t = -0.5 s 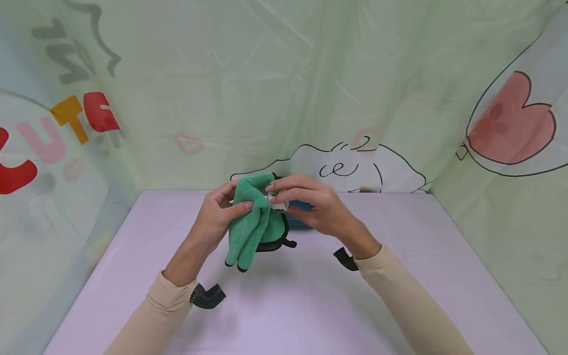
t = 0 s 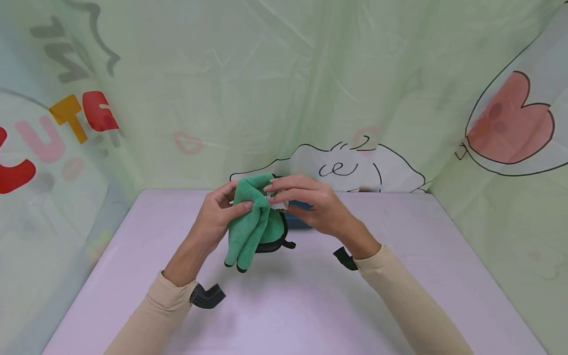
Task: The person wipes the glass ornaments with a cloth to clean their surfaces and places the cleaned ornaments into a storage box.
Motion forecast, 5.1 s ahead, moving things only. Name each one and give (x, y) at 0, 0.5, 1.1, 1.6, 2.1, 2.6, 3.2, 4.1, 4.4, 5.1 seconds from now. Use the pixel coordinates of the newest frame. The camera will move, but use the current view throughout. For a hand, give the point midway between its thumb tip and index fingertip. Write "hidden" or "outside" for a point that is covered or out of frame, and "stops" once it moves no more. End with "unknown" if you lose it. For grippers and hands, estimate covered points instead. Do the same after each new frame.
right hand: (291, 205) (291, 205) (284, 206) (284, 198) (286, 195) (283, 201) (283, 202) (283, 197) stops

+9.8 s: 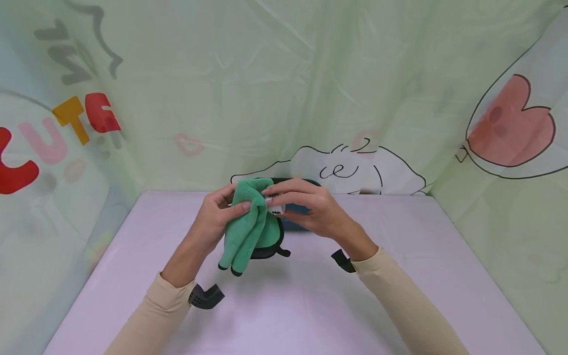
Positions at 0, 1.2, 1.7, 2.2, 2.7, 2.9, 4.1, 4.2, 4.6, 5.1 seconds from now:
green cloth with black trim: (251, 225) (249, 216) (249, 217) (251, 217) (251, 218) (251, 218) (253, 221) (253, 220) (251, 214) (253, 214)
glass globe ornament with white base: (273, 206) (270, 199) (269, 199) (270, 200) (270, 202) (271, 203) (272, 204) (271, 202) (271, 197) (269, 194)
right hand: (288, 210) (285, 200) (285, 199) (284, 203) (284, 206) (283, 208) (285, 207) (286, 205) (286, 197) (285, 194)

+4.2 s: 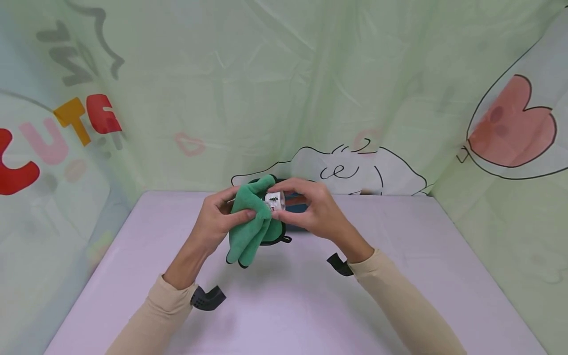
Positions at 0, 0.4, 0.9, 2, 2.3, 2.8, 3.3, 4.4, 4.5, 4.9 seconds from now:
green cloth with black trim: (253, 221) (252, 215) (254, 214) (253, 224) (252, 223) (257, 221) (257, 216) (250, 208) stops
glass globe ornament with white base: (272, 202) (271, 197) (269, 194) (275, 205) (276, 203) (272, 188) (272, 190) (273, 197) stops
left hand: (269, 201) (267, 198) (267, 195) (266, 195) (265, 195) (267, 194) (266, 190) (263, 187) (267, 190) (266, 192)
right hand: (286, 205) (287, 198) (286, 195) (287, 212) (288, 205) (285, 194) (283, 193) (283, 202) stops

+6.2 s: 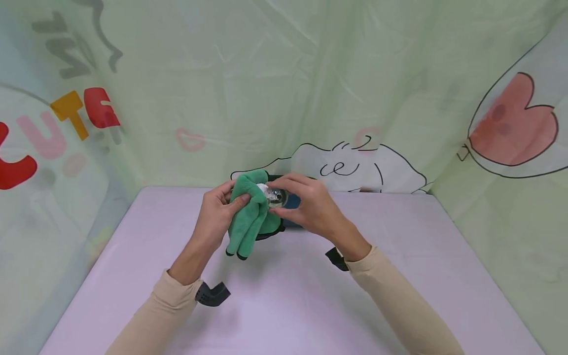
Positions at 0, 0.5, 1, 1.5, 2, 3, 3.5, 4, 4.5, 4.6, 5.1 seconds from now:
green cloth with black trim: (251, 213) (248, 209) (251, 212) (253, 215) (249, 211) (251, 227) (238, 236) (222, 242) (209, 246) (207, 247) (196, 251)
glass globe ornament with white base: (274, 196) (272, 206) (274, 196) (275, 189) (271, 193) (275, 198) (283, 196) (288, 193) stops
left hand: (265, 188) (260, 183) (264, 190) (265, 191) (261, 185) (264, 203) (249, 211) (233, 215) (221, 220) (220, 221) (210, 224)
right hand: (283, 200) (281, 209) (281, 199) (285, 189) (281, 194) (289, 198) (295, 193) (299, 190) stops

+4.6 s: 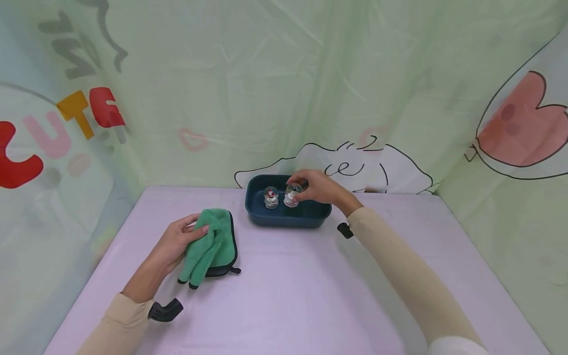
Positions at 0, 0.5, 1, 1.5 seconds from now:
green cloth with black trim: (210, 247) (200, 250) (192, 255) (187, 260)
left hand: (223, 220) (214, 224) (207, 229) (205, 235)

